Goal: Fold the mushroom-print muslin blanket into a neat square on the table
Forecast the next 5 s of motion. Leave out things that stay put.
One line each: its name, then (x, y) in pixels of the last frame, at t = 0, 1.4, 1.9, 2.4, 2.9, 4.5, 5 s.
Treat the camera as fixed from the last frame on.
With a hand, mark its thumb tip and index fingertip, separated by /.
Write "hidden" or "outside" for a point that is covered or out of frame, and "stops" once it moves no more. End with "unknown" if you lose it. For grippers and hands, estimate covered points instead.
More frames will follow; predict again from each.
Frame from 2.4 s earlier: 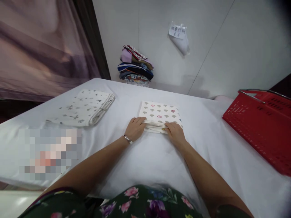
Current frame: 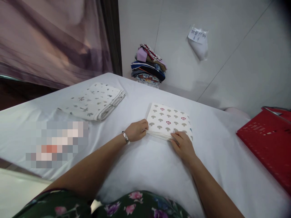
left hand: (144, 131)/(148, 131) (156, 138)/(159, 125) (156, 137)/(158, 126) (156, 139)/(158, 126) (157, 140)/(159, 127) (152, 115)/(148, 116) (155, 113)/(151, 115)
right hand: (173, 140)/(170, 134) (177, 133)/(174, 128) (177, 130)/(178, 125) (175, 119)/(178, 115) unknown

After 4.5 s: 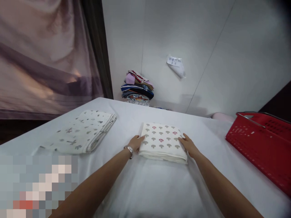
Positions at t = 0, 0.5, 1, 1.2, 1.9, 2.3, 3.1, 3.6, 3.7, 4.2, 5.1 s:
folded mushroom-print muslin blanket: (162, 141) (162, 142) (147, 143) (148, 143) (148, 141) (148, 142) (149, 143) (151, 144) (151, 145) (149, 143) (159, 155)
left hand: (145, 136)/(142, 137) (148, 133)/(145, 136) (134, 130)/(128, 130) (139, 129)/(135, 124) (152, 151)/(152, 141) (153, 171)/(156, 154) (151, 170)/(155, 157) (132, 144)/(133, 138) (130, 140)/(131, 136) (133, 135)/(128, 135) (144, 161)/(138, 162)
right hand: (179, 137)/(183, 134) (179, 140)/(183, 137) (172, 149)/(175, 140) (175, 143)/(174, 137) (175, 140)/(170, 135) (173, 148)/(170, 139) (161, 168)/(154, 163) (162, 172)/(154, 164) (162, 176)/(154, 165) (161, 178)/(151, 168) (193, 178)/(180, 168)

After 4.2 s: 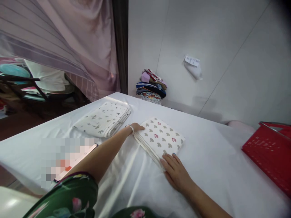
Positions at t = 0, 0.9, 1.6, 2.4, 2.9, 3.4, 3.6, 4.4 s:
folded mushroom-print muslin blanket: (160, 138) (169, 150) (168, 151) (169, 151) (168, 150) (169, 149) (169, 149) (172, 132)
left hand: (145, 128)/(140, 128) (154, 153)/(148, 153) (152, 147)/(148, 150) (148, 127)/(149, 124) (161, 139)/(160, 131) (154, 133)/(148, 126) (155, 131)/(150, 130) (159, 124)/(152, 121)
right hand: (169, 172)/(160, 161) (201, 178)/(188, 166) (172, 143)/(173, 136) (176, 139)/(178, 133) (176, 138)/(178, 133) (189, 148)/(194, 143) (187, 147)/(192, 143) (184, 133)/(185, 127)

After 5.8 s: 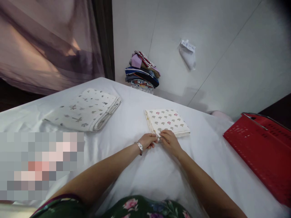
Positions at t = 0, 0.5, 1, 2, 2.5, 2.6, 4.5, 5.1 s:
left hand: (158, 138)/(158, 139) (159, 137)/(158, 137) (153, 130)/(151, 129) (160, 129)/(159, 130) (160, 135)/(161, 135) (159, 135)/(160, 136) (160, 128)/(157, 131) (156, 126)/(155, 133)
right hand: (162, 138)/(159, 135) (161, 142)/(159, 135) (164, 133)/(163, 131) (166, 131)/(165, 128) (163, 136)/(160, 131) (162, 137)/(160, 131) (167, 131)/(163, 127) (162, 137)/(157, 131)

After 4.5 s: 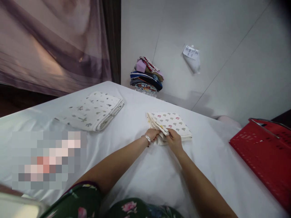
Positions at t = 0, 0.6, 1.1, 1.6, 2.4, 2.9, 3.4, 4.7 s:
folded mushroom-print muslin blanket: (169, 126) (169, 125) (169, 125) (168, 126) (170, 128) (178, 142) (175, 142) (175, 141)
left hand: (161, 131)/(157, 134) (157, 129)/(155, 136) (159, 133)/(156, 135) (159, 132)/(155, 136) (158, 134)/(153, 136) (168, 135)/(166, 125) (170, 143)/(167, 132) (162, 134)/(155, 130)
right hand: (167, 135)/(164, 130) (163, 140)/(158, 134) (168, 142)/(165, 133) (192, 134)/(190, 130) (186, 131)/(186, 130) (195, 149)/(196, 141) (183, 140)/(185, 133) (196, 148)/(193, 146)

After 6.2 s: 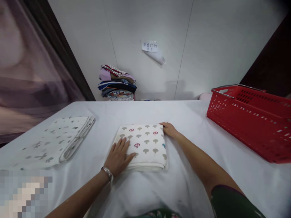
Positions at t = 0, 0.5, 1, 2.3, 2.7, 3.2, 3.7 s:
folded mushroom-print muslin blanket: (141, 145) (141, 145) (140, 147) (141, 149) (142, 152) (141, 150) (140, 148)
left hand: (134, 154)/(129, 142) (134, 155)/(130, 142) (136, 156)/(131, 143) (121, 141)/(120, 144) (123, 146)/(117, 141) (124, 150)/(117, 142) (124, 148)/(117, 141)
right hand: (162, 128)/(158, 126) (164, 125)/(160, 121) (146, 141)/(147, 131) (144, 157)/(144, 145) (131, 140)/(131, 132) (121, 136)/(123, 129) (120, 144)/(122, 136)

